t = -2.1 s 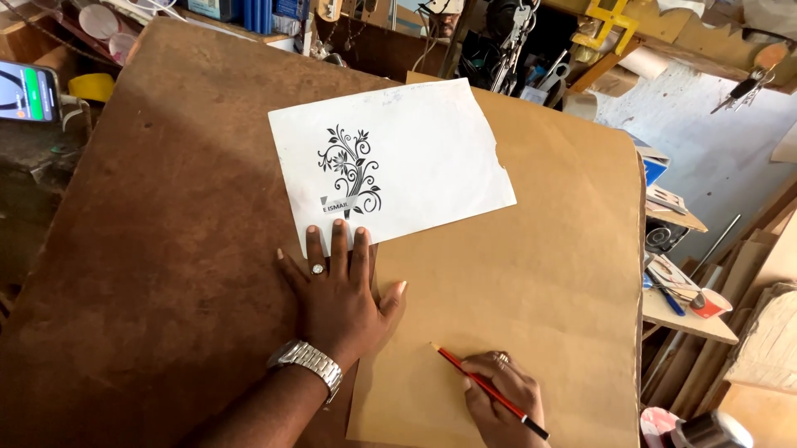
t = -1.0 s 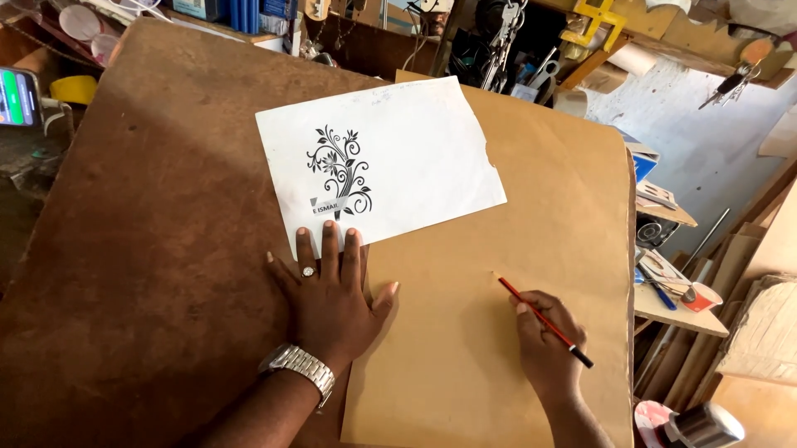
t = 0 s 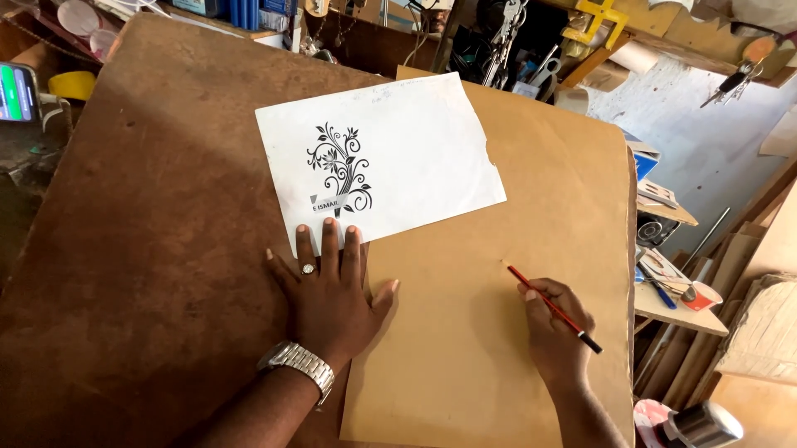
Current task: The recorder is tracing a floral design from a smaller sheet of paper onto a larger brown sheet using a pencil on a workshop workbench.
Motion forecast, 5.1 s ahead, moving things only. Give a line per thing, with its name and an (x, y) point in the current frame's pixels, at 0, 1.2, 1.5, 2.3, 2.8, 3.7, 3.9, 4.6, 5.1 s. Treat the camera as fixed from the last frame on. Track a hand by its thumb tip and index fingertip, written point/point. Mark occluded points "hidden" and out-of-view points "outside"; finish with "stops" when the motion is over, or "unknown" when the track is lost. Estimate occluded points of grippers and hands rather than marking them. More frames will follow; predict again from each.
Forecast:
red and black pencil: (552, 306) (483, 388) (460, 424) (457, 443) (459, 439) (459, 436) (457, 439) (469, 421) (496, 387)
right hand: (534, 294)/(531, 286) (460, 378)/(461, 367) (441, 415)/(440, 405) (433, 440)/(442, 430) (437, 433)/(446, 427) (436, 428)/(443, 428) (434, 433)/(440, 430) (450, 415)/(449, 402) (472, 377)/(472, 366)

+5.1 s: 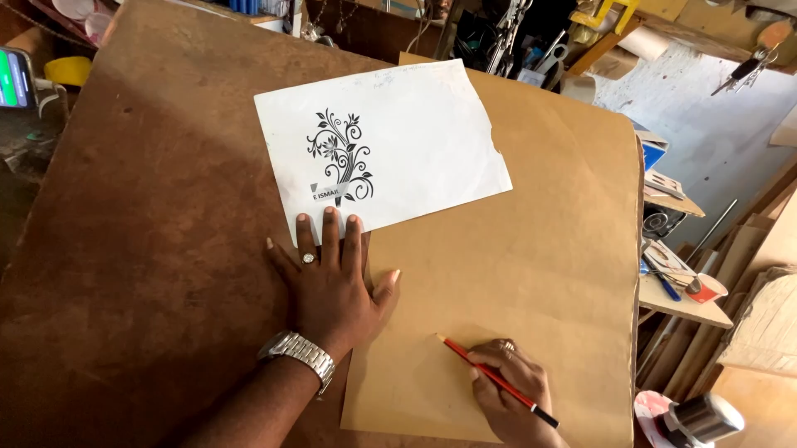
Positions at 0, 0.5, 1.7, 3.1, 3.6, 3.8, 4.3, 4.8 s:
red and black pencil: (498, 380) (527, 347) (568, 297) (552, 326) (521, 355) (507, 369) (477, 414) (464, 434)
right hand: (474, 369)/(474, 358) (506, 333)/(508, 322) (548, 282)/(546, 274) (531, 312)/(529, 304) (501, 341)/(501, 332) (487, 357)/(487, 347) (454, 402)/(453, 392) (441, 433)/(444, 419)

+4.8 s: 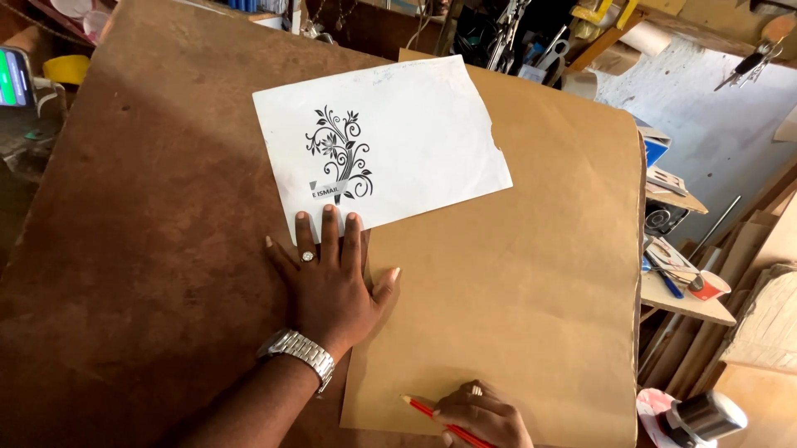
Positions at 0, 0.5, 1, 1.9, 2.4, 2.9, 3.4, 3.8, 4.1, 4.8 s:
red and black pencil: (463, 432) (467, 433) (464, 436) (462, 433) (462, 434) (463, 431) (481, 409) (500, 383) (514, 366) (550, 330)
right hand: (441, 430)/(444, 416) (442, 423)/(450, 416) (435, 427)/(445, 420) (434, 425)/(442, 421) (436, 422)/(443, 419) (437, 423)/(443, 419) (457, 400)/(456, 386) (474, 371)/(473, 358) (489, 351)/(489, 341) (526, 313)/(528, 303)

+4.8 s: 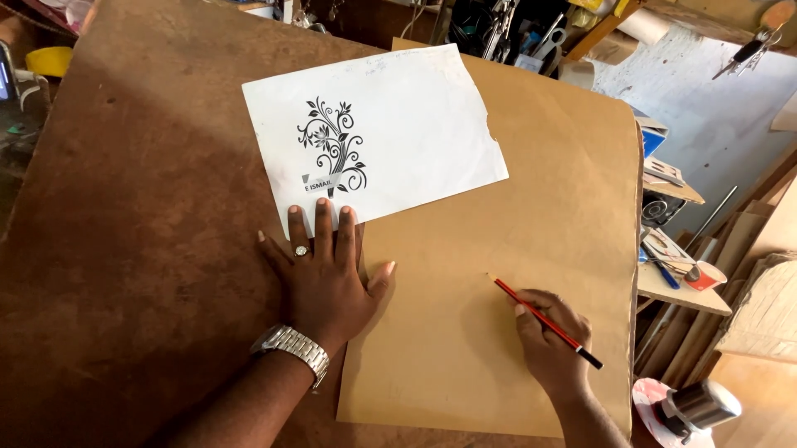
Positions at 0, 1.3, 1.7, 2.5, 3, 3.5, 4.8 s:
red and black pencil: (545, 321) (572, 279) (569, 295) (532, 341) (493, 380) (472, 415) (467, 428)
right hand: (521, 305)/(523, 295) (551, 265)/(550, 257) (545, 279)/(544, 271) (508, 325)/(509, 315) (468, 368)/(466, 355) (446, 401)/(447, 392) (446, 420)/(447, 412)

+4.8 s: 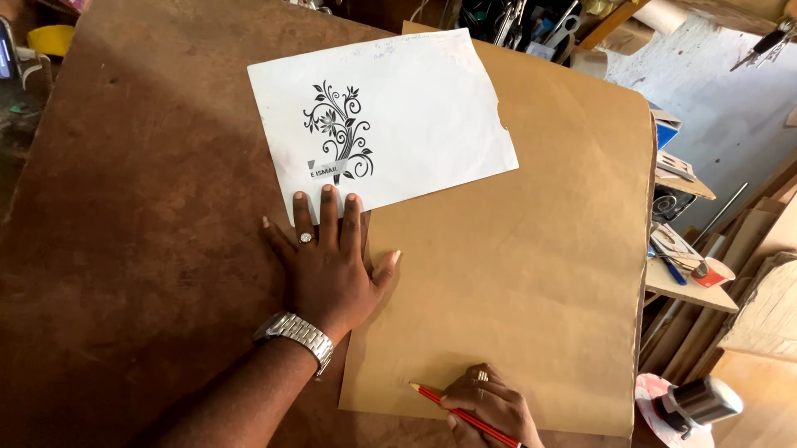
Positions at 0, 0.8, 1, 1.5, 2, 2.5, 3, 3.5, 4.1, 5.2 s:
red and black pencil: (471, 419) (471, 420) (471, 422) (470, 423) (470, 422) (472, 419) (476, 415) (473, 420) (475, 415) (492, 399)
right hand: (450, 411)/(451, 403) (450, 413)/(450, 404) (448, 417)/(450, 411) (445, 414)/(451, 407) (445, 412)/(451, 409) (446, 410)/(451, 405) (453, 403)/(455, 395) (452, 407)/(453, 398) (454, 406)/(452, 395) (466, 387)/(464, 373)

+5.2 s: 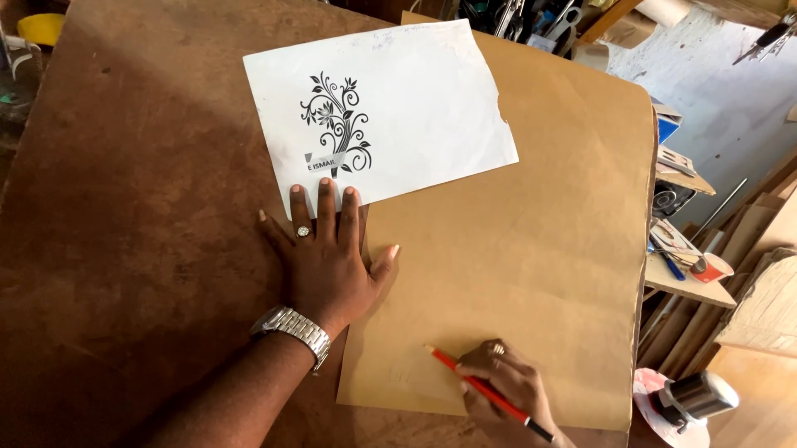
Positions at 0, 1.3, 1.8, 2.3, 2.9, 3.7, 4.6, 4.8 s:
red and black pencil: (492, 395) (506, 376) (518, 360) (523, 350) (530, 343) (525, 349) (545, 328) (539, 336)
right hand: (465, 382)/(464, 369) (482, 363)/(479, 350) (494, 348)/(491, 335) (499, 337)/(499, 326) (506, 328)/(506, 318) (501, 333)/(502, 320) (521, 313)/(524, 302) (514, 318)/(516, 307)

